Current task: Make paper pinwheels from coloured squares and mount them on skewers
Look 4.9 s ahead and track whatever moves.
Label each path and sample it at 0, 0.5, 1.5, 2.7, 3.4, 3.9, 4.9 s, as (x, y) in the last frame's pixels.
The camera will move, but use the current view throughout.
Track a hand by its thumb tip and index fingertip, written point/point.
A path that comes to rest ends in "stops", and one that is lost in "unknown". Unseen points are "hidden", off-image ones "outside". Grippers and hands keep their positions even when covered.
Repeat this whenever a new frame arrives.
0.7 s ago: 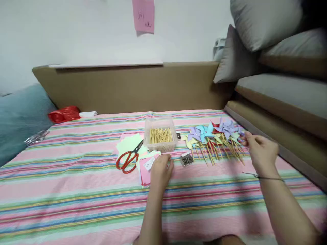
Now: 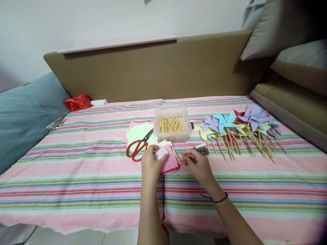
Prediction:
pink paper square: (169, 161) (169, 161) (167, 158) (207, 148) (205, 143) (204, 158) (198, 156)
pack of coloured paper squares with white label: (166, 158) (165, 158) (156, 160) (167, 158) (163, 156) stops
left hand: (167, 154)/(159, 149) (166, 158)/(163, 151) (156, 150)/(152, 147) (171, 166)/(167, 148) (184, 144)/(186, 145) (199, 153)/(199, 150) (198, 153)/(193, 148)
right hand: (183, 156)/(182, 157) (176, 155)/(174, 153) (175, 155)/(174, 150) (216, 145)/(213, 139) (213, 151)/(214, 147) (215, 157)/(212, 163) (205, 155)/(203, 152)

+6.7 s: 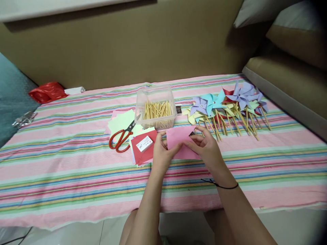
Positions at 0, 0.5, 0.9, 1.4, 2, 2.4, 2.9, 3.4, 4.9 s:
pink paper square: (182, 142) (181, 142) (181, 143) (182, 144) (184, 148) (191, 164) (189, 163) (189, 163) (178, 144)
left hand: (185, 141)/(172, 134) (184, 141)/(171, 134) (184, 142)/(172, 134) (183, 143)/(171, 134) (170, 135)/(167, 133) (177, 149)/(182, 147) (183, 155)/(181, 158) (192, 160)/(180, 144) (179, 139)/(164, 137)
right hand: (185, 141)/(192, 127) (184, 140)/(191, 127) (183, 143)/(189, 128) (183, 144)/(189, 130) (185, 146)/(190, 132) (193, 159)/(188, 142) (191, 160)/(186, 144) (188, 160)/(184, 144) (186, 143)/(189, 127)

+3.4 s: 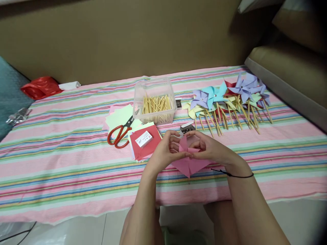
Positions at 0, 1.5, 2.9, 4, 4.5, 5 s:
pink paper square: (189, 157) (178, 139) (181, 141) (179, 139) (178, 139) (165, 131)
left hand: (192, 155)/(180, 139) (179, 133)/(163, 131) (185, 139)/(168, 132) (180, 136)/(164, 131) (181, 137)/(164, 131) (162, 129)/(149, 131)
right hand: (188, 155)/(184, 139) (186, 137)/(189, 121) (182, 137)/(191, 119) (181, 137)/(190, 120) (182, 135)/(191, 120) (179, 136)/(174, 136)

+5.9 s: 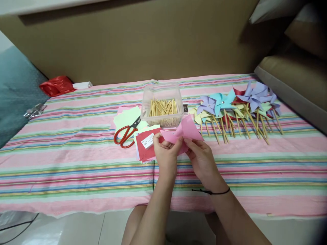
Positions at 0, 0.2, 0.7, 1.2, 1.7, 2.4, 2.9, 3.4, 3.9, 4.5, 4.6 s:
pink paper square: (183, 137) (184, 136) (186, 135) (182, 135) (185, 141) (184, 142) (183, 142) (184, 142) stops
left hand: (184, 137)/(167, 135) (184, 136)/(167, 135) (187, 136)/(168, 134) (182, 136)/(164, 136) (186, 141)/(168, 138) (185, 140)/(168, 137) (185, 140)/(168, 137) (186, 141)/(168, 138) (187, 143)/(170, 138) (186, 139)/(171, 135) (188, 140)/(173, 134)
right hand: (185, 139)/(186, 140) (186, 139)/(187, 140) (187, 138)/(188, 139) (189, 136)/(188, 133) (187, 142)/(193, 128) (193, 137)/(194, 137) (189, 141)/(190, 138) (187, 143)/(191, 142) (188, 143)/(196, 134) (189, 142)/(200, 131) (189, 142)/(200, 131)

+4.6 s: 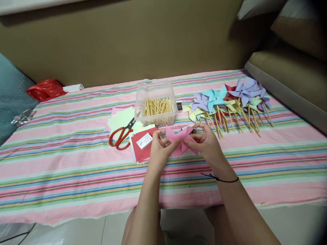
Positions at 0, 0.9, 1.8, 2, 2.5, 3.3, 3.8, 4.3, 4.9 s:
pink paper square: (180, 140) (173, 139) (165, 137) (165, 137) (164, 137) (164, 136) (165, 136) (165, 137) (168, 137)
left hand: (182, 139)/(167, 133) (174, 138)/(157, 133) (167, 136)/(149, 132) (166, 136)/(149, 133) (166, 136)/(148, 133) (165, 136)/(148, 133) (166, 136)/(149, 132) (167, 136)/(149, 132) (169, 136)/(153, 132)
right hand: (184, 140)/(194, 129) (195, 128)/(196, 127) (190, 132)/(188, 136) (190, 132)/(188, 136) (193, 133)/(188, 134) (190, 134)/(188, 135) (190, 134)/(189, 137) (192, 131)/(190, 136) (198, 130)/(200, 132)

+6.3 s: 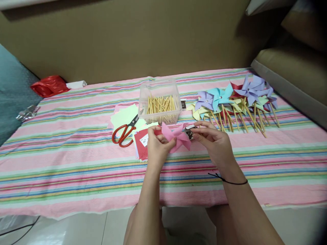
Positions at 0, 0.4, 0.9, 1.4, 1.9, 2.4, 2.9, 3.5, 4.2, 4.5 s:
small metal pin: (192, 135) (185, 139) (180, 139) stops
right hand: (193, 135)/(192, 130) (185, 138)/(186, 136) (182, 139)/(181, 140) (181, 139)/(182, 140) (181, 139)/(182, 140) stops

